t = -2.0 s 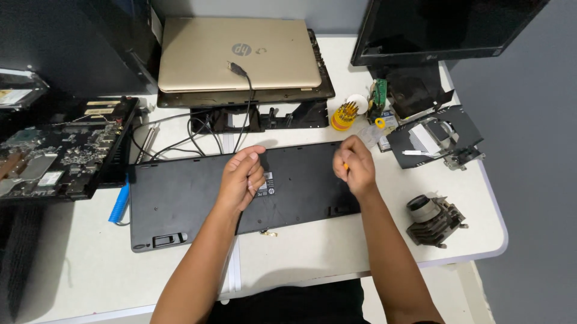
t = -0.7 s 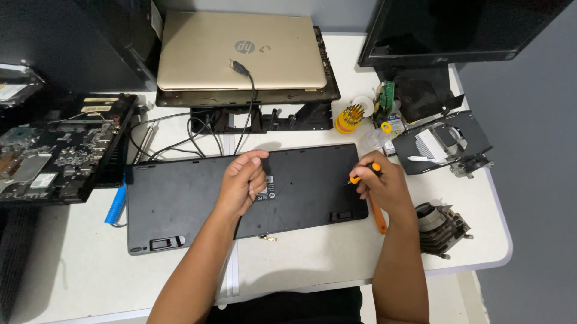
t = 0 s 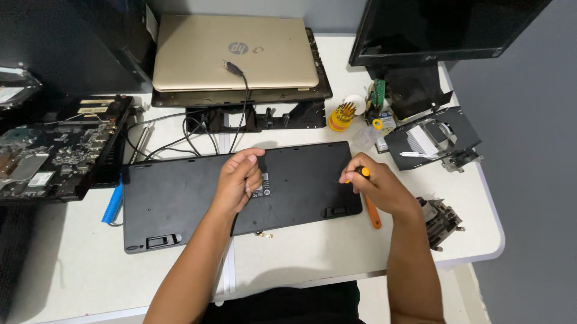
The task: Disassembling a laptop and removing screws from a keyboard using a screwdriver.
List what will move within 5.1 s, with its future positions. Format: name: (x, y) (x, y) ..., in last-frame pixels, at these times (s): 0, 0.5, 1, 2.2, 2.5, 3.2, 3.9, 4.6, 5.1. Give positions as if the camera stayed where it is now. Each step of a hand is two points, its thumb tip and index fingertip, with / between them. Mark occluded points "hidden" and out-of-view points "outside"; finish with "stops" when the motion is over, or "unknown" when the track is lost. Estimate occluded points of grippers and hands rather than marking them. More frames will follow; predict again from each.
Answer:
orange and black screwdriver: (357, 175) (358, 176) (356, 174) (356, 176) (333, 170) (376, 160) (364, 167) stops
right hand: (345, 173)/(346, 176) (354, 175)/(357, 170) (361, 175)/(362, 166) (355, 179)/(367, 172) (337, 181)/(352, 169) (365, 170)/(364, 164) (346, 175)/(356, 166) (343, 179)/(350, 169) (343, 179)/(350, 171)

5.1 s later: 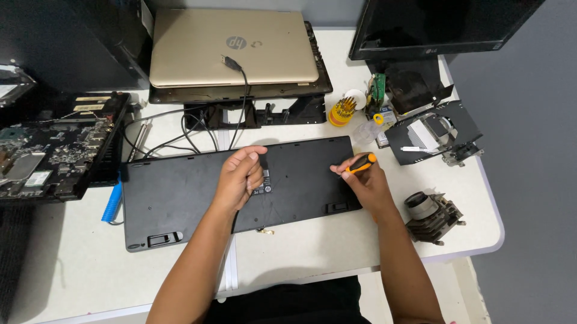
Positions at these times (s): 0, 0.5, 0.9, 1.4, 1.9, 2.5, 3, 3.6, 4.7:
orange and black screwdriver: (360, 164) (356, 162) (356, 170) (350, 173) (350, 177) (357, 173) (361, 170) (363, 169) (298, 179)
left hand: (256, 156)/(264, 150) (256, 155)/(263, 150) (256, 155)/(263, 149) (256, 156)/(263, 150) (257, 157)/(264, 151) (256, 157)/(264, 150) (256, 158)/(264, 152) (336, 189)/(338, 177) (145, 147)/(148, 143)
right hand: (341, 173)/(349, 165) (345, 175)/(378, 142) (355, 172)/(366, 158) (351, 176)/(356, 165) (349, 180)/(355, 170) (365, 173)/(368, 167) (371, 170)/(372, 162) (375, 170)/(370, 157) (296, 185)/(301, 159)

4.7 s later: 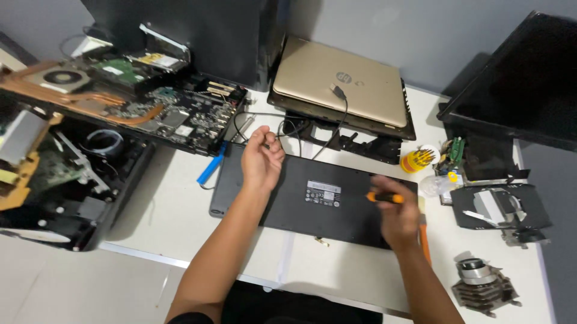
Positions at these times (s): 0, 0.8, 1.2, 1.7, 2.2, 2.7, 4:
orange and black screwdriver: (384, 197) (323, 155) (318, 157) (306, 145) (312, 145) (306, 145) (300, 145)
left hand: (264, 132)/(268, 130) (263, 132)/(280, 130) (267, 132)/(282, 130) (265, 133)/(271, 141) (266, 136)/(275, 134) (270, 136)/(280, 132) (300, 157)/(299, 150)
right hand: (384, 201)/(390, 182) (328, 159)/(331, 147) (319, 160)/(324, 150) (301, 145)/(304, 137) (307, 146)/(315, 130) (303, 145)/(303, 134) (294, 147)/(294, 138)

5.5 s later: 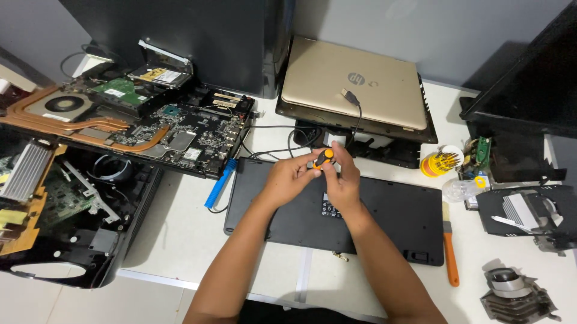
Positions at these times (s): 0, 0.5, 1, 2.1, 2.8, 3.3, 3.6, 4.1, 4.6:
orange and black screwdriver: (323, 159) (329, 157) (348, 155) (389, 181) (351, 185) (337, 196) (332, 205) (321, 198) (332, 201)
left hand: (319, 173)/(318, 159) (312, 174)/(315, 157) (313, 173)/(311, 171) (336, 273)/(333, 279) (313, 209)/(315, 210) (309, 197)/(310, 196) (308, 197)/(309, 196) (307, 189)/(319, 172) (331, 206)/(346, 198)
right hand: (327, 164)/(333, 145) (326, 161)/(337, 142) (354, 158)/(369, 140) (395, 177)/(404, 161) (355, 188)/(356, 171) (339, 200)/(340, 182) (332, 209)/(332, 189) (316, 207)/(316, 186) (328, 205)/(324, 195)

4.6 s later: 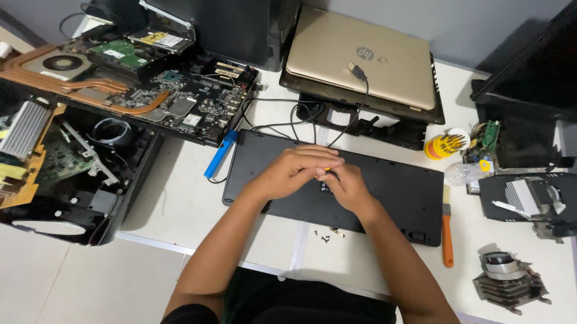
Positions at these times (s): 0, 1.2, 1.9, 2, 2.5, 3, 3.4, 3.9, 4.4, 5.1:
orange and black screwdriver: (326, 169) (327, 165) (326, 169) (327, 165) (314, 163) (319, 167) (329, 163) (323, 170) (337, 152) (337, 150)
left hand: (325, 169)/(339, 162) (338, 173)/(336, 163) (337, 182)/(330, 166) (339, 176)/(339, 161) (327, 175)/(325, 163) (322, 171)/(333, 162) (333, 168)/(346, 153) (337, 176)/(332, 166) (305, 182)/(310, 173) (313, 180)/(313, 175)
right hand: (323, 175)/(320, 166) (322, 171)/(323, 171) (317, 175)/(321, 174) (319, 170)/(324, 176) (316, 173)/(317, 169) (313, 177)/(318, 173) (316, 170)/(318, 168) (315, 174)/(320, 167) (326, 162)/(326, 151) (329, 159)/(329, 147)

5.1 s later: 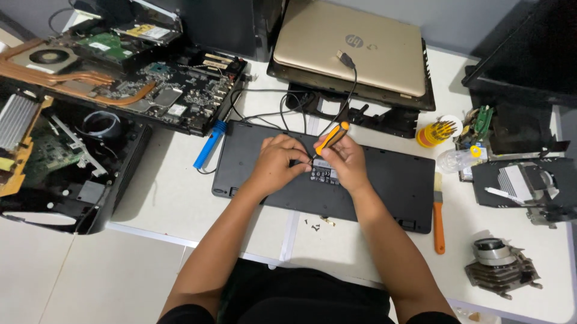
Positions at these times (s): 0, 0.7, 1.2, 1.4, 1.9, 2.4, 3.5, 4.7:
orange and black screwdriver: (331, 139) (357, 148) (348, 188) (344, 189) (340, 197) (338, 207) (357, 207) (348, 208)
left hand: (307, 170)/(307, 164) (315, 215)/(319, 208) (324, 193)/(323, 190) (324, 192)/(323, 189) (324, 192)/(324, 189) (334, 186)/(341, 185) (350, 210)/(351, 209) (352, 216)/(350, 208)
right hand: (323, 148)/(323, 136) (345, 158)/(357, 139) (339, 195)/(348, 177) (334, 198)/(342, 180) (327, 206)/(334, 191) (334, 206)/(331, 201) (333, 212)/(349, 210) (340, 207)/(349, 207)

